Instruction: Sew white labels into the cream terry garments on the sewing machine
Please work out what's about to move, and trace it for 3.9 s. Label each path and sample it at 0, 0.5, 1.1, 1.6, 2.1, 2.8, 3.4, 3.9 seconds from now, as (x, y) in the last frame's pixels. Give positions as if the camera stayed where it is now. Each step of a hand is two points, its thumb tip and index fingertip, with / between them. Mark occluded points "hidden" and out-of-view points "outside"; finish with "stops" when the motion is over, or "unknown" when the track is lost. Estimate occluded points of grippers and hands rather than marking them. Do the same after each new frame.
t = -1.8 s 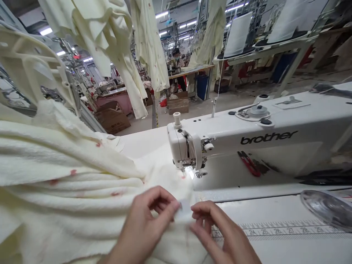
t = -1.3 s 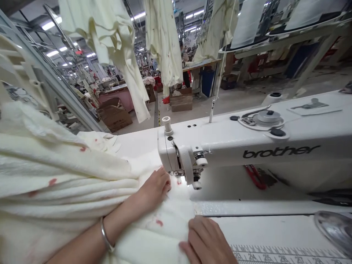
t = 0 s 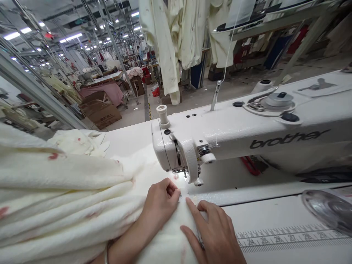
small white printed label: (181, 194) (183, 196) (182, 196) (183, 195) (177, 183) (176, 178) hidden hidden
cream terry garment with pink motifs: (88, 198) (86, 201) (86, 201) (87, 201) (87, 194) (85, 192) (86, 188) (81, 189)
left hand: (177, 190)/(177, 194) (175, 223)/(186, 202) (174, 224)/(186, 202) (175, 224)/(186, 203) (169, 212)/(178, 191) (166, 206)/(175, 186) (166, 194)/(172, 182) (165, 194)/(173, 179)
right hand: (186, 223)/(188, 200) (188, 223)/(189, 201) (188, 224)/(188, 202) (197, 209)/(191, 193) unknown

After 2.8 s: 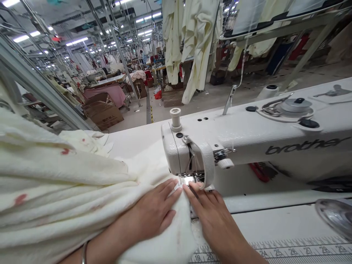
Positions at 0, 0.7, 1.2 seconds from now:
left hand: (172, 211)/(182, 190) (172, 199)/(178, 187) (171, 198)/(179, 183)
right hand: (205, 202)/(184, 187) (209, 202)/(186, 186) (202, 215)/(181, 193)

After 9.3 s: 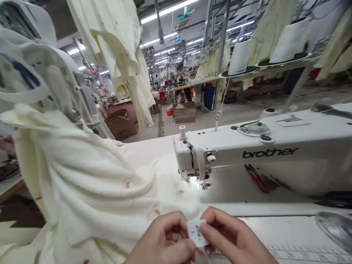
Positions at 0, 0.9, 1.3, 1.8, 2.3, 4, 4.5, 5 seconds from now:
small white printed label: (198, 232) (196, 205) (195, 198) (194, 200) (195, 200) (195, 200) (191, 189) hidden
cream terry garment with pink motifs: (105, 194) (114, 193) (121, 190) (122, 191) (121, 193) (121, 191) (122, 187) (122, 187)
left hand: (209, 250)/(191, 247) (179, 189)/(182, 191) (190, 191)/(189, 196) (190, 196)/(190, 199) (188, 198)/(189, 194) (188, 224)/(196, 206) (185, 210)/(193, 195) (183, 205)/(191, 193)
right hand: (202, 221)/(203, 234) (208, 242)/(201, 237) (205, 225)/(205, 218) (204, 225)/(200, 206) (205, 225)/(200, 206) (204, 192)/(199, 187) (200, 211)/(194, 194) (197, 206)/(192, 191)

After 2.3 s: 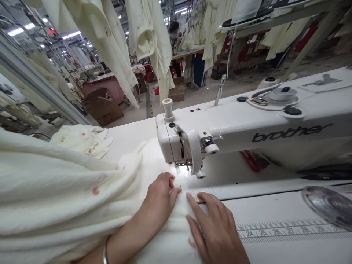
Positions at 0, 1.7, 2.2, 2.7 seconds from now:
small white printed label: (182, 189) (182, 187) (178, 177) hidden
cream terry garment with pink motifs: (85, 202) (89, 195) (88, 192) (89, 191)
left hand: (175, 188)/(176, 182) (175, 213)/(183, 194) (171, 200)/(180, 183) (170, 196)/(178, 181)
right hand: (192, 215)/(188, 196) (192, 180)/(186, 173) (188, 201)/(182, 182) (185, 194)/(179, 179)

